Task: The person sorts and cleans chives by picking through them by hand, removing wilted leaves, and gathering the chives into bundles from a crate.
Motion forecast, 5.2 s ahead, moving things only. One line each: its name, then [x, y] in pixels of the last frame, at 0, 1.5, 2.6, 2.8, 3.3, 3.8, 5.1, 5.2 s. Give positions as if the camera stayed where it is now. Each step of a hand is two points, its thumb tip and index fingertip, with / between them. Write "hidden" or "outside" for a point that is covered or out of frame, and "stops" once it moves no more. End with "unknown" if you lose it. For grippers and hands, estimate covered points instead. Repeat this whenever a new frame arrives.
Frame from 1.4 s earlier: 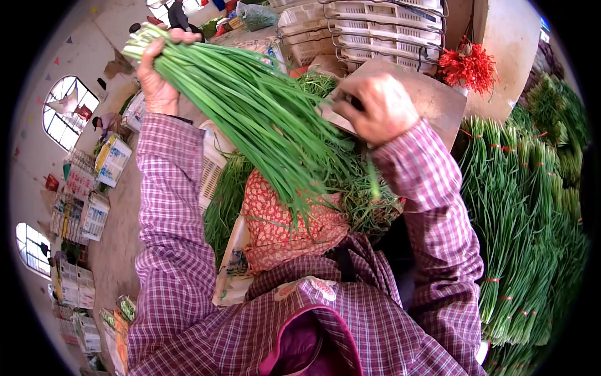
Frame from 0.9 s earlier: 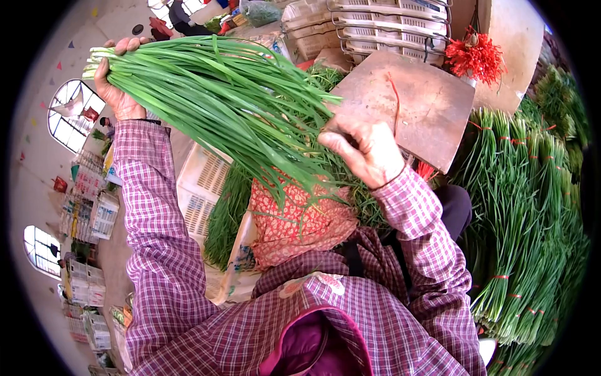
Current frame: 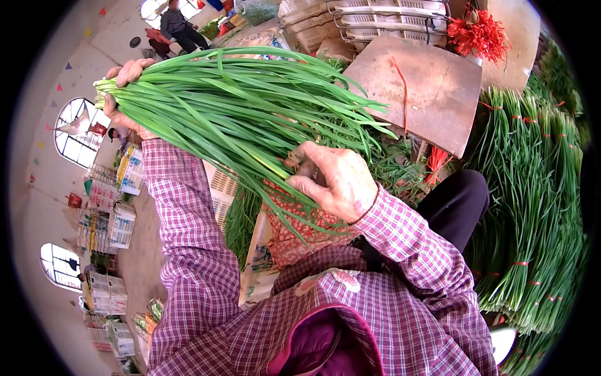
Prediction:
bunch of long green chives: [230, 105] [245, 118] [240, 124] [240, 125] [233, 121] [224, 123] [219, 129] [219, 131]
left hand: [106, 103]/[107, 80] [181, 74]/[185, 48] [137, 100]/[143, 71] [132, 105]/[138, 76] [140, 112]/[144, 83] [149, 115]/[153, 88] [158, 123]/[163, 95] [163, 121]/[170, 93]
right hand: [298, 181]/[300, 166] [350, 127]/[357, 118] [367, 174]/[378, 162] [336, 168]/[328, 136] [278, 188]/[269, 174] [256, 156]/[249, 149] [243, 156]/[243, 145] [248, 156]/[247, 145]

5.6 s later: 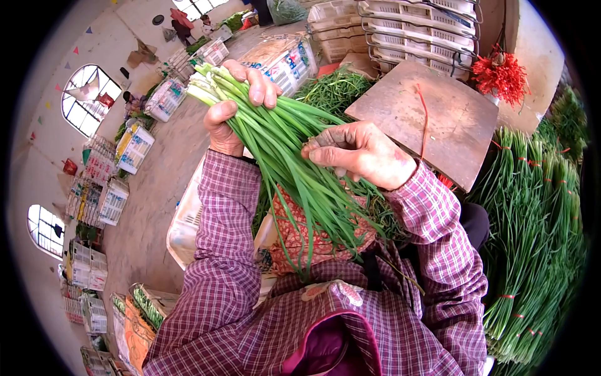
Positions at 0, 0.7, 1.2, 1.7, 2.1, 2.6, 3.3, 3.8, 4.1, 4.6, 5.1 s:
bunch of long green chives: [280, 141] [280, 135] [290, 152] [322, 167] [294, 161] [196, 85] [286, 210] [283, 213] [283, 215] [286, 213] [294, 211]
single pale green chive stalk: hidden hidden [328, 174] [376, 169] [455, 176] hidden hidden hidden hidden hidden hidden
left hand: [227, 107]/[240, 81] [217, 107]/[228, 81] [241, 111]/[254, 86] [270, 116]/[281, 91] [218, 110]/[227, 91] [216, 25]/[212, 2] [355, 260]/[353, 257] [356, 269]/[368, 255] [357, 271]/[369, 257] [353, 272]/[366, 254] [347, 266]/[354, 259]
right hand: [312, 154]/[308, 157] [298, 177]/[306, 165] [316, 165]/[314, 169] [365, 157]/[355, 164] [457, 199]/[444, 196] [400, 204]/[401, 191] [342, 227]/[347, 225] [306, 237]/[310, 230] [306, 238]/[309, 230] [314, 239]/[315, 231] [343, 194]/[341, 191]

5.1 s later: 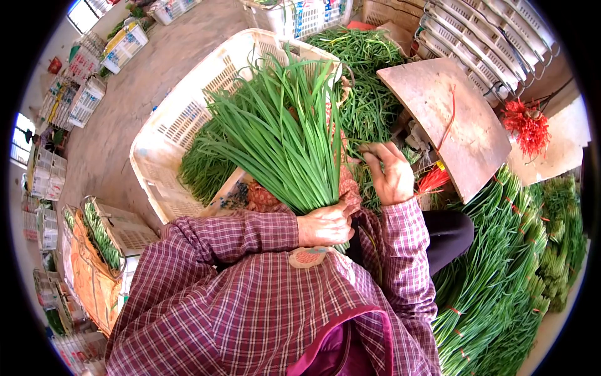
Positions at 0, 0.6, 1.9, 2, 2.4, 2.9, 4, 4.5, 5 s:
bunch of long green chives: [293, 150] [290, 149] [284, 155] [285, 154] [291, 152] [298, 151] [298, 148] [299, 124] [277, 154]
left hand: [332, 229]/[341, 224] [338, 225]/[330, 227] [339, 234]/[335, 234] [329, 233]/[327, 235] [345, 238]/[342, 236] [344, 235]/[338, 234] [346, 234]/[344, 233] [356, 227]/[354, 224] [367, 235]/[371, 230]
right hand: [369, 154]/[368, 150] [311, 107]/[317, 102] [316, 122]/[317, 113] [316, 115]/[319, 108] [394, 57]/[396, 59] [375, 139]/[381, 138] [344, 91]/[350, 83] [214, 138]/[219, 131] [257, 49]/[259, 52]

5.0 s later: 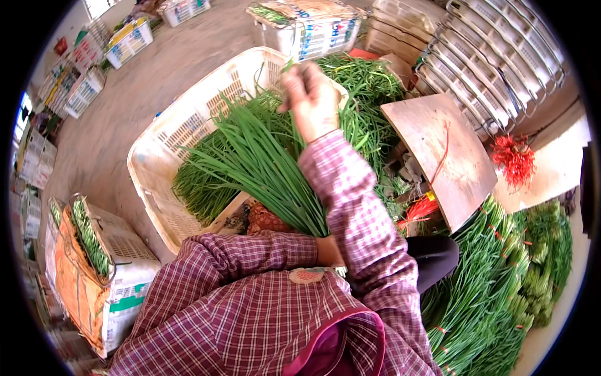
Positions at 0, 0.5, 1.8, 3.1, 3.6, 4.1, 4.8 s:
bunch of long green chives: [282, 179] [376, 83] [370, 75] [497, 134] [556, 161] [486, 158] [467, 172]
left hand: [363, 260]/[366, 255] outside unknown
right hand: [290, 80]/[289, 83] [443, 139]/[449, 136] [414, 161]/[423, 160] [412, 136]/[507, 92] [525, 135]/[565, 128] [481, 167]/[493, 141] [447, 169]/[460, 142]

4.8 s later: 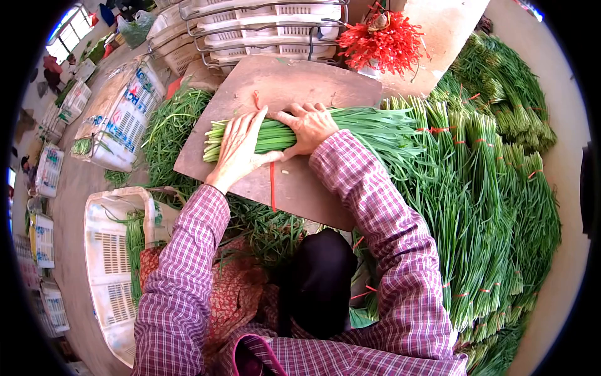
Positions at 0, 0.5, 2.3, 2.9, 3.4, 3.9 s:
bunch of long green chives: [315, 132] [280, 129] [288, 133] stops
large white plastic crate of chives: [127, 263] [127, 263] [133, 295] [134, 298] [133, 296] [137, 300]
left hand: [278, 150]/[261, 104] [213, 175]/[200, 121] [96, 269]/[104, 273] [186, 337]/[175, 332] [158, 335]/[157, 330] [172, 342]/[172, 341]
right hand: [282, 158]/[270, 112] [298, 150]/[288, 111] [131, 256]/[132, 252] stops

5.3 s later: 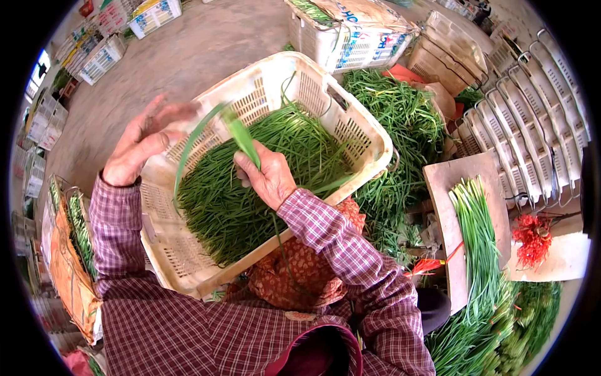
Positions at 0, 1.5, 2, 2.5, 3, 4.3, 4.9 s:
large white plastic crate of chives: [263, 174] [295, 140] [297, 138] [296, 138] [298, 138] [262, 152] [262, 152]
handful of untrimmed chives: hidden hidden hidden [291, 123] [293, 125] [249, 120] [251, 129]
left hand: [179, 152]/[190, 108] [294, 119]/[286, 116] [301, 126]/[286, 108] [299, 131]/[288, 112] [297, 136]/[288, 117] [257, 128]/[248, 107] [261, 144]/[254, 116]
right hand: [235, 161]/[237, 160] [345, 160]/[348, 156] [346, 159]/[349, 155] [347, 160]/[349, 155] [347, 160]/[349, 155] [239, 132]/[256, 100] [242, 136]/[247, 104]

